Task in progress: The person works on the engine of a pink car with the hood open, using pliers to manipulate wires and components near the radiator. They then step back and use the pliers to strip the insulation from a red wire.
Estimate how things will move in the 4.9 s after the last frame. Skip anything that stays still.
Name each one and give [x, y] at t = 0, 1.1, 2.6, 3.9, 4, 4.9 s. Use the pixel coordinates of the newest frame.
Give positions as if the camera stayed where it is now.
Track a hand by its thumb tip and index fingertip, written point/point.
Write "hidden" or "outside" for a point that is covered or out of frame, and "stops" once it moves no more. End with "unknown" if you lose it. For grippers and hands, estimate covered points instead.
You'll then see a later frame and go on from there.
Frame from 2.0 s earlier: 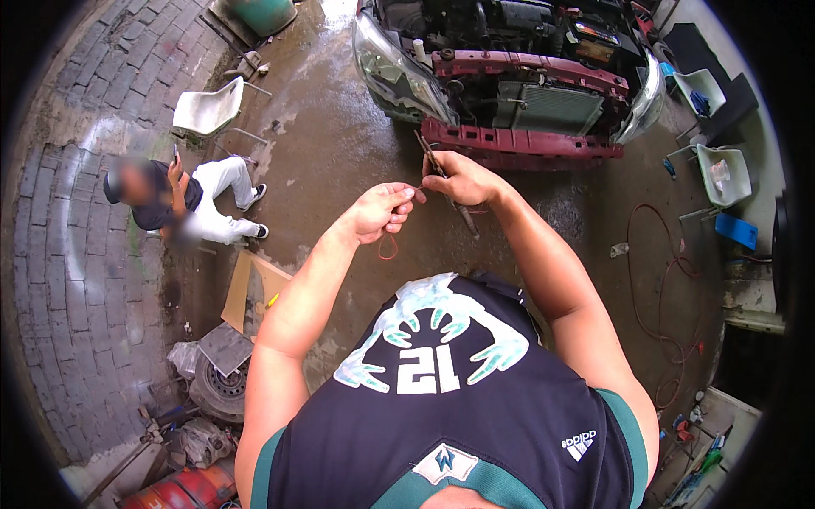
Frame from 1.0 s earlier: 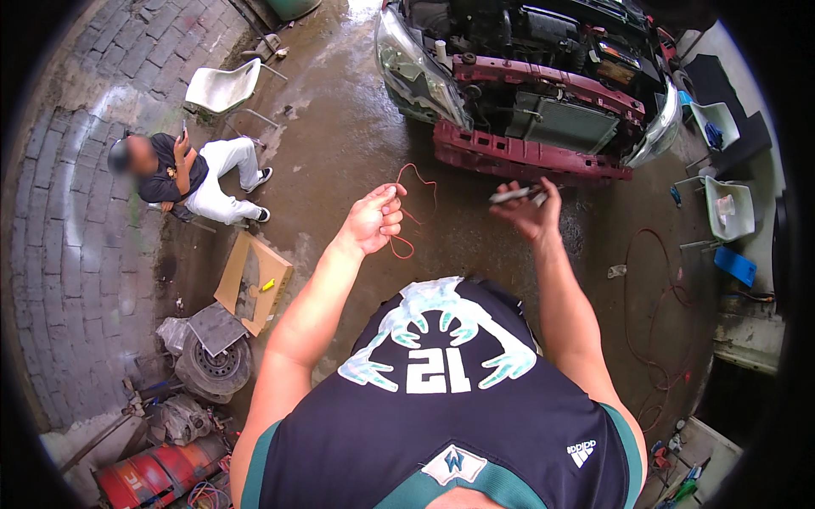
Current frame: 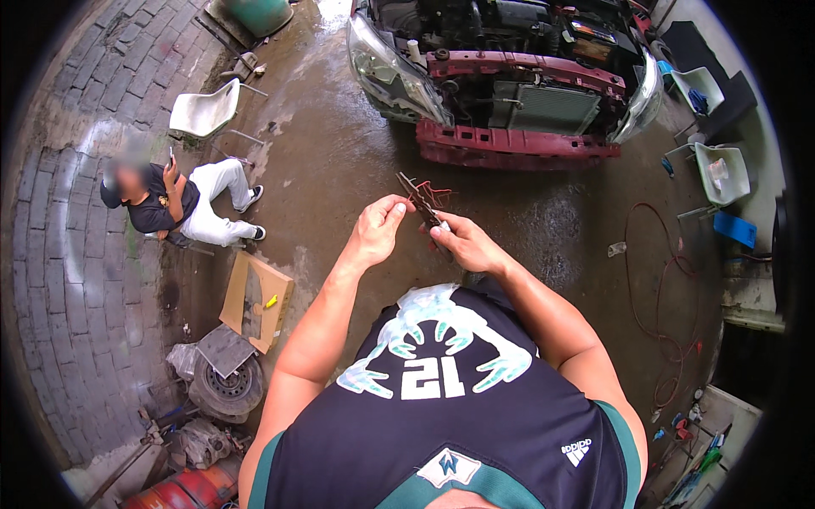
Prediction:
metal long-nose locking pliers: [427, 213] [429, 222] [417, 233] [412, 254] [408, 267] [413, 419]
thin red wire: [418, 192] [409, 214] [385, 265] [412, 278] [410, 290] [424, 438]
left hand: [402, 205]/[407, 210] [402, 216]/[409, 221] [375, 225]/[379, 213] [373, 253]/[379, 251] [370, 271]/[376, 267] [388, 437]/[391, 437]
right hand: [433, 233]/[423, 225] [432, 238]/[428, 215] [430, 253]/[424, 213] [427, 271]/[411, 241] [424, 281]/[406, 253] [434, 418]/[405, 412]

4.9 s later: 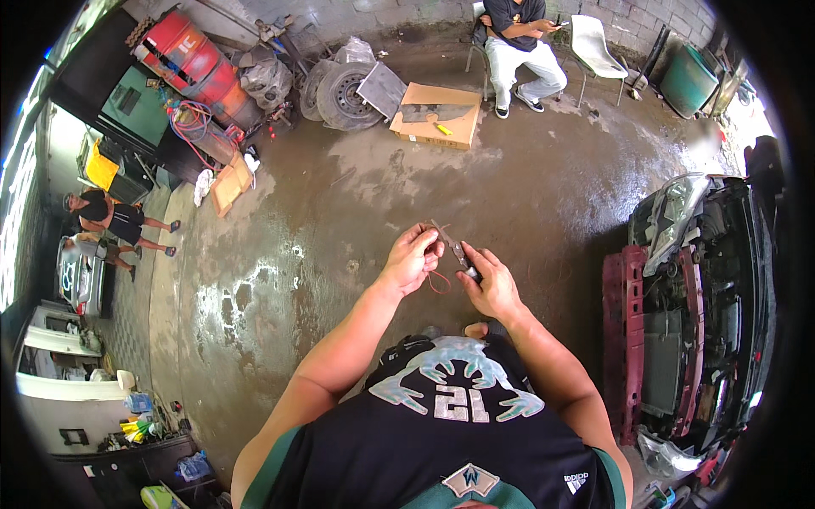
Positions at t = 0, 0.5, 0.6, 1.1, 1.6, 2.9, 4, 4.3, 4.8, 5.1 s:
metal long-nose locking pliers: [460, 255] [427, 293] [421, 294] [413, 286] [418, 290] [389, 299] [412, 286] [416, 261] [405, 270] [429, 265]
thin red wire: [434, 270] [395, 265] [388, 265] [366, 283] [371, 282] [362, 293] [371, 230] [387, 222] [369, 230] [365, 251]
left hand: [433, 232]/[434, 235] [395, 264]/[400, 265] [390, 265]/[394, 266] [362, 287]/[363, 286] [365, 284]/[365, 282] [355, 274]/[357, 274] [372, 252]/[383, 252] [392, 236]/[390, 234] [387, 268]/[371, 256] [392, 270]/[371, 272]
right hand: [462, 277]/[467, 246] [425, 304]/[423, 275] [419, 307]/[417, 277] [427, 302]/[419, 265] [427, 309]/[427, 270] [398, 321]/[399, 285] [417, 295]/[417, 295] [411, 272]/[416, 252] [407, 282]/[408, 278] [420, 277]/[424, 263]

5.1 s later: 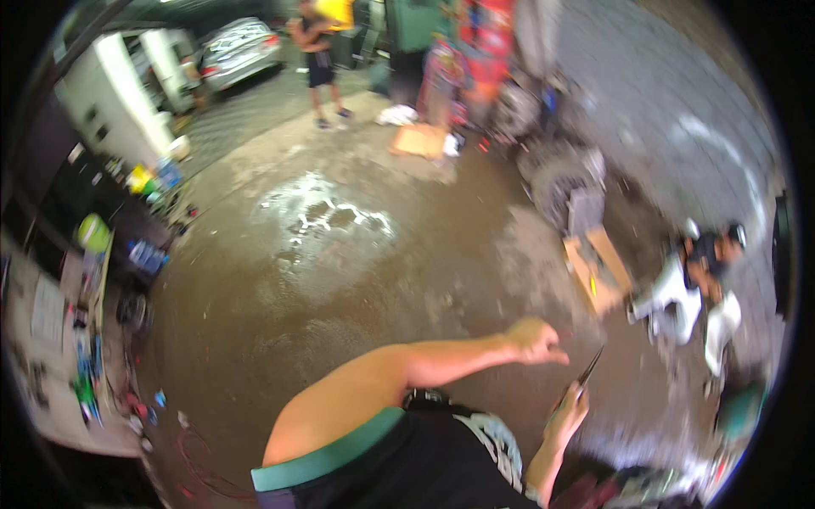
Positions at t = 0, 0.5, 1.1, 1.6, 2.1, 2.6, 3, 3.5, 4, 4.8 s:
metal long-nose locking pliers: [581, 382] [553, 417] [536, 420] [543, 408] [561, 401] [558, 395] [559, 379] [528, 391] [496, 360] [530, 396]
thin red wire: [561, 336] [536, 351] [540, 365] [551, 365] [553, 367] [542, 365] [538, 357] [494, 346] [450, 333] hidden
left hand: [559, 363]/[539, 348] [531, 367]/[535, 370] [545, 330]/[541, 341] [559, 345]/[547, 353] [541, 369]/[542, 370] [538, 371]/[529, 378] [530, 360]/[521, 366] [490, 374]/[478, 380] [446, 336]/[442, 334] [405, 147]/[388, 133]
right hand: [572, 384]/[575, 377] [583, 402]/[546, 400] [546, 392]/[541, 399] [556, 377]/[552, 366] [567, 367]/[556, 372] [561, 363]/[553, 367] [556, 352]/[549, 355] [518, 366]/[514, 378] [488, 333]/[489, 341] [523, 369]/[521, 375]

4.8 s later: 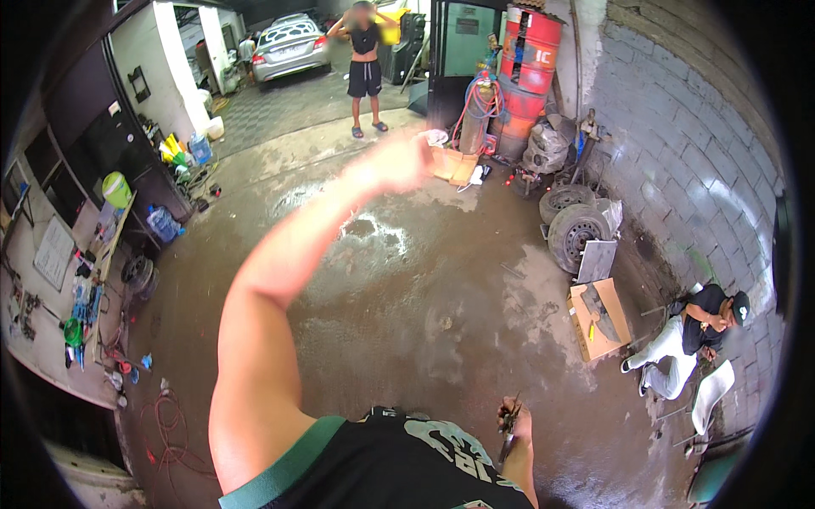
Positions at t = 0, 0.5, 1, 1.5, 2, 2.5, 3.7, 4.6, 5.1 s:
metal long-nose locking pliers: [509, 426] [487, 417] [493, 403] [515, 389] [494, 372] [498, 377] stops
thin red wire: hidden hidden [460, 362] [458, 329] [481, 327] [497, 331] [499, 344] stops
left hand: [438, 165]/[425, 150] [473, 399]/[468, 394] [463, 349]/[464, 355] [458, 319]/[461, 321] [475, 324]/[478, 326] [491, 329]/[493, 333] [495, 340]/[495, 345] [499, 343]/[502, 346] [502, 341]/[504, 344]
right hand: [508, 398]/[505, 405] [478, 391]/[477, 400] [511, 377]/[489, 386] [533, 390]/[505, 371] [504, 381]/[482, 373] [500, 387]/[485, 388] [496, 385]/[490, 374] [497, 390]/[491, 382] [497, 389]/[500, 376]

